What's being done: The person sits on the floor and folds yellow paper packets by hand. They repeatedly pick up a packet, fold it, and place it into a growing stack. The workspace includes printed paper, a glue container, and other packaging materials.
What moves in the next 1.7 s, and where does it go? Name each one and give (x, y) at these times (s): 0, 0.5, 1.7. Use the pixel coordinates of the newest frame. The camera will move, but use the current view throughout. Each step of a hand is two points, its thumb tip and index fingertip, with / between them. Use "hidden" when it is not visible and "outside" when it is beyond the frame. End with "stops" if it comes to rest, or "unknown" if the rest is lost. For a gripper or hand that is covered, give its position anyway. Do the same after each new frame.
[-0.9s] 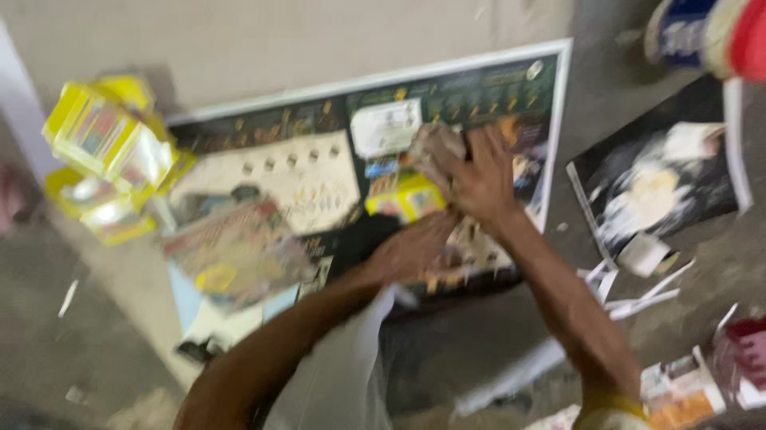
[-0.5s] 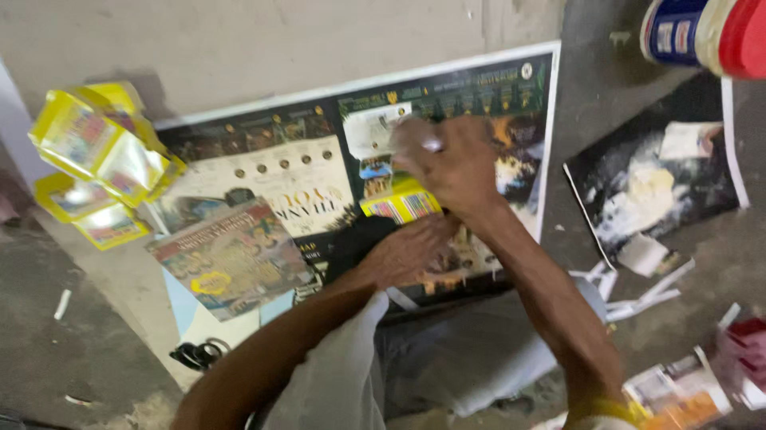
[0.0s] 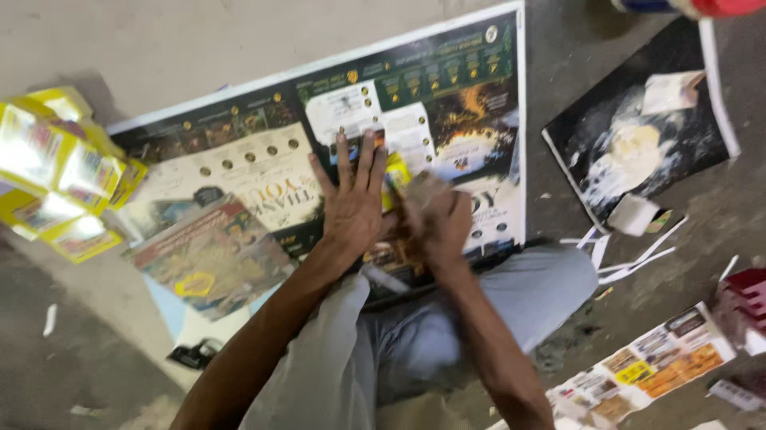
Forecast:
brown pressing stone: (423, 198) (456, 170) (422, 35)
left hand: (405, 216)/(379, 149) (413, 216)/(408, 167) (436, 255)/(439, 211)
right hand: (412, 211)/(425, 186) (458, 191)/(482, 163) (461, 92)/(478, 40)

